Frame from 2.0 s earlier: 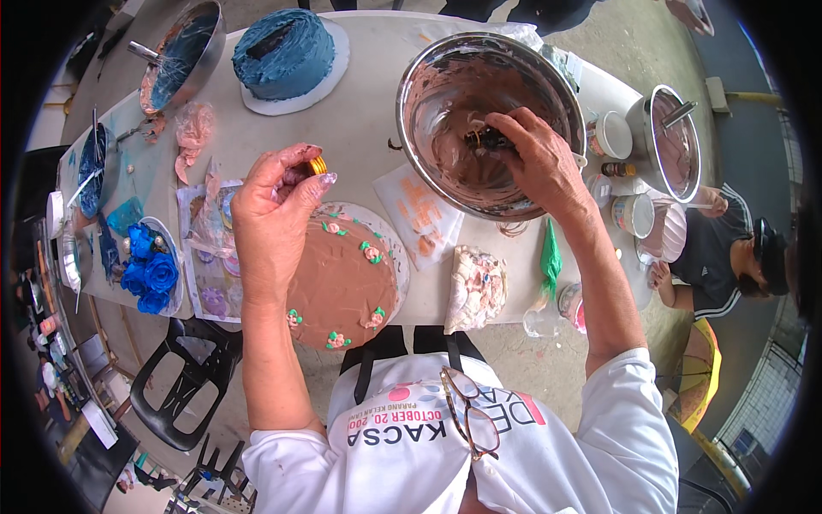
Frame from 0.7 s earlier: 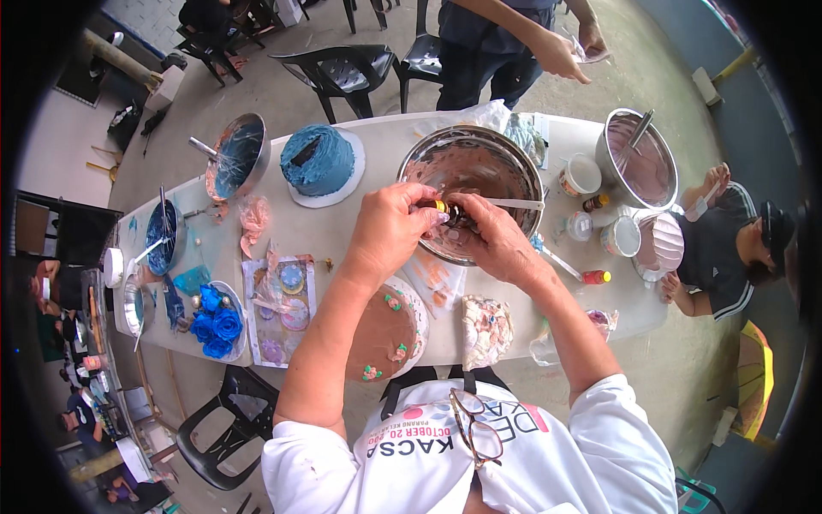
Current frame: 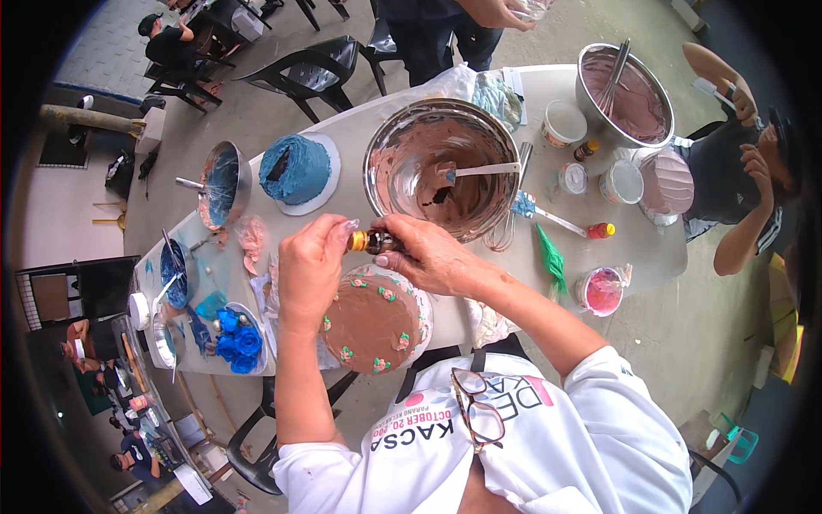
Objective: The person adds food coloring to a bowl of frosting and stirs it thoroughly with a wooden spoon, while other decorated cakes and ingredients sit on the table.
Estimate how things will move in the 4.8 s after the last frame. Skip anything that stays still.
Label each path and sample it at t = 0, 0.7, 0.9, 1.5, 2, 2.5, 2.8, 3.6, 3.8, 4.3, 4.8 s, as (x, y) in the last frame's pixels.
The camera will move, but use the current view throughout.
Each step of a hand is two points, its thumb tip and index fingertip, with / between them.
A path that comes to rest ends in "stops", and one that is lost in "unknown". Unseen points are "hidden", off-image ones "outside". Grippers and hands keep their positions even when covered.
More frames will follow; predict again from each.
small brown food coloring bottle: (380, 242) (320, 282) (299, 250) (353, 211) (346, 209) stops
yellow bottle cap: (358, 240) (303, 273) (277, 252) (313, 224) (339, 206) stops
wooden-handled spatula: (473, 171) (473, 171) (473, 171) (466, 167) (466, 173) (458, 168) (461, 170) (469, 180) (473, 179) (461, 185) (468, 180)
left hand: (354, 226)/(347, 218) (295, 277)/(295, 269) (281, 250)/(279, 241) (348, 206)/(349, 198) (403, 228)/(399, 208) (405, 221)/(389, 195) (399, 216)/(387, 189) (392, 211)/(384, 186) stops
right hand: (381, 261)/(376, 228) (321, 272)/(317, 289) (326, 242)/(329, 236) (467, 172)/(460, 164) (473, 179)/(474, 180) (462, 172)/(465, 175) (468, 176)/(470, 177) (474, 185)/(473, 186) (472, 177)/(470, 176) (465, 184)/(467, 186) (474, 175)/(473, 172)

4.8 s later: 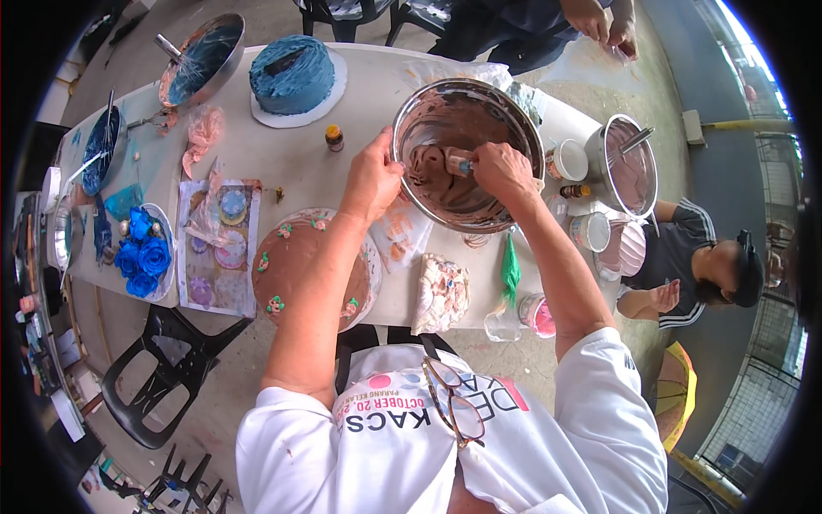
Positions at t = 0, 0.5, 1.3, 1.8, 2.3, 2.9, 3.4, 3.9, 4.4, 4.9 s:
wooden-handled spatula: (479, 167) (478, 154) (485, 153) (479, 164) (476, 165) (478, 167) (482, 169) (493, 181) (504, 164) (487, 168)
left hand: (397, 162)/(398, 137) (394, 163)/(392, 125) (401, 171)/(399, 133) (401, 172)/(395, 135) (396, 172)/(391, 134) (403, 174)/(398, 139) (398, 171)/(400, 135) (397, 170)/(392, 131) (406, 185)/(395, 146) (405, 185)/(395, 144)
right hand: (481, 165)/(478, 162) (471, 155)/(462, 153) (470, 159)/(468, 162) (468, 171)/(470, 175) (467, 173)/(470, 179) (462, 172)/(465, 177) (472, 177)/(473, 177) (487, 188)/(489, 188) (492, 166)/(493, 167) (475, 175)/(476, 179)

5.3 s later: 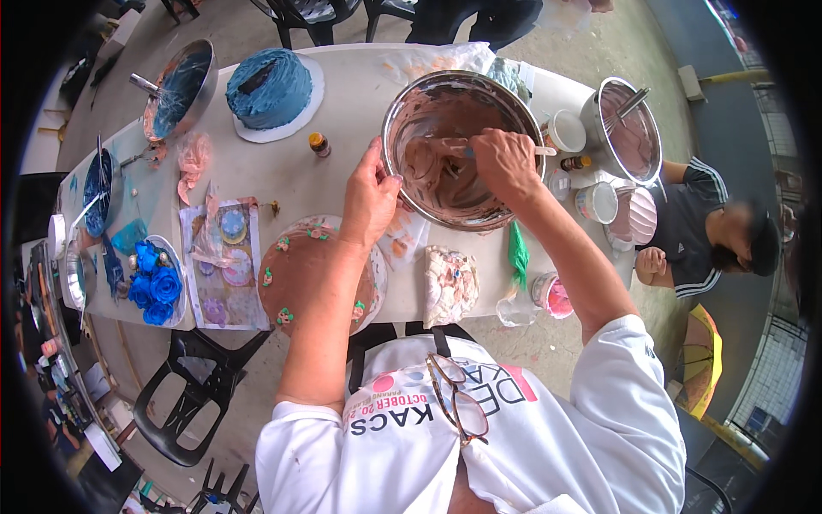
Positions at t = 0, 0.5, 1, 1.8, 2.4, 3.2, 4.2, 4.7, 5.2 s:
wooden-handled spatula: (488, 149) (476, 152) (475, 161) (499, 161) (488, 176) (482, 152) (473, 170) (483, 157) (463, 138)
right hand: (480, 152)/(476, 154) (471, 166)/(469, 167) (475, 159)/(474, 162) (490, 161)/(487, 162) (483, 171)/(481, 171) (478, 148)/(472, 145) (470, 174)/(468, 176) (479, 152)/(475, 154) (460, 145)/(449, 146)

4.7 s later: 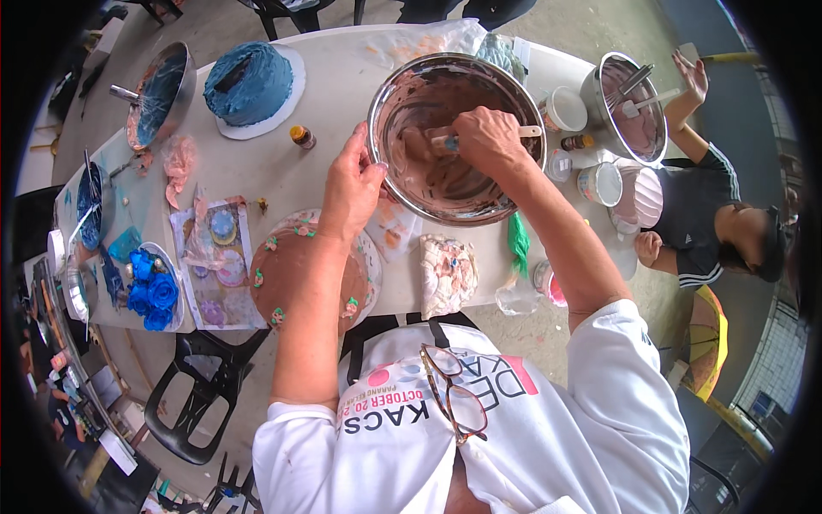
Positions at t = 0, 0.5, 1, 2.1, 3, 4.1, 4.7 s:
wooden-handled spatula: (473, 139) (450, 120) (451, 119) (482, 159) (467, 148) (467, 125) (454, 118)
left hand: (382, 166)/(372, 127) (378, 166)/(372, 124) (376, 165)/(366, 124) (380, 165)/(369, 124) (386, 167)/(375, 126) (382, 162)/(375, 124) (376, 149)/(376, 112)
right hand: (468, 135)/(464, 136) (447, 128)/(436, 129) (462, 121)/(443, 121) (480, 164)/(476, 162) (478, 153)/(480, 164) (470, 130)/(460, 125) (458, 120)/(447, 117)

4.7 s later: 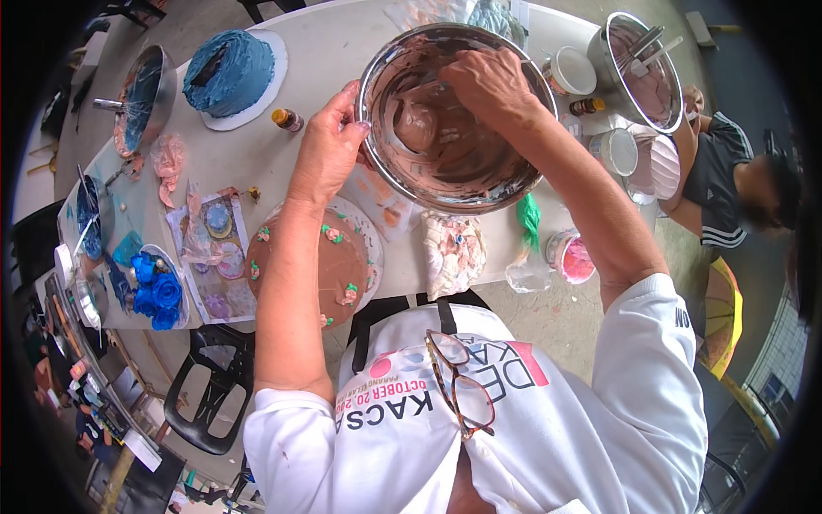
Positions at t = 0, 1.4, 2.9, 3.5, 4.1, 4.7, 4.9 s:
wooden-handled spatula: (452, 85) (470, 116) (472, 139) (473, 122) (488, 120) (455, 88) (452, 90)
left hand: (366, 123)/(364, 84) (371, 131)/(365, 94) (374, 133)/(366, 92) (380, 145)/(360, 105) (375, 137)/(360, 97) (374, 127)/(373, 88) (370, 126)/(371, 88)
right hand: (457, 87)/(445, 84) (468, 117)/(472, 121) (471, 140)/(469, 144) (474, 119)/(469, 118) (481, 114)/(480, 108) (463, 87)/(447, 82) (457, 90)/(438, 87)

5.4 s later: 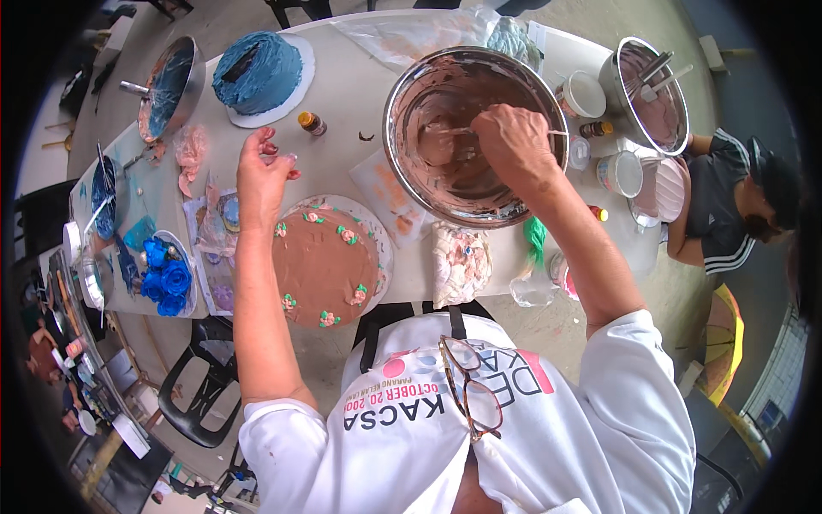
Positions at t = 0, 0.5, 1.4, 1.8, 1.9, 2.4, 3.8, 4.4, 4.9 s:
small brown food coloring bottle: (313, 125) (313, 125) (313, 126) (428, 285) (443, 292) (510, 299) (487, 137) (482, 127) (472, 125)
yellow bottle cap: (306, 120) (306, 120) (302, 123) (420, 289) (434, 296) hidden (466, 141) (393, 105) (335, 134)
wooden-handled spatula: (488, 131) (515, 153) (512, 135) (550, 163) stops
left hand: (292, 156)/(274, 126) (308, 151)/(290, 104) (304, 129)/(308, 116) (415, 296)/(419, 266) (433, 308)/(437, 278) (510, 308)/(486, 297) (473, 134)/(480, 112) (401, 114)/(398, 99) (344, 145)/(339, 122)
right hand: (494, 129)/(489, 131) (518, 151)/(516, 149) (507, 135)/(504, 119) (427, 314)/(416, 256) (431, 318)/(419, 276) (476, 326)/(481, 313) (478, 155)/(472, 120) (489, 144)/(479, 109) (479, 142)/(467, 107)

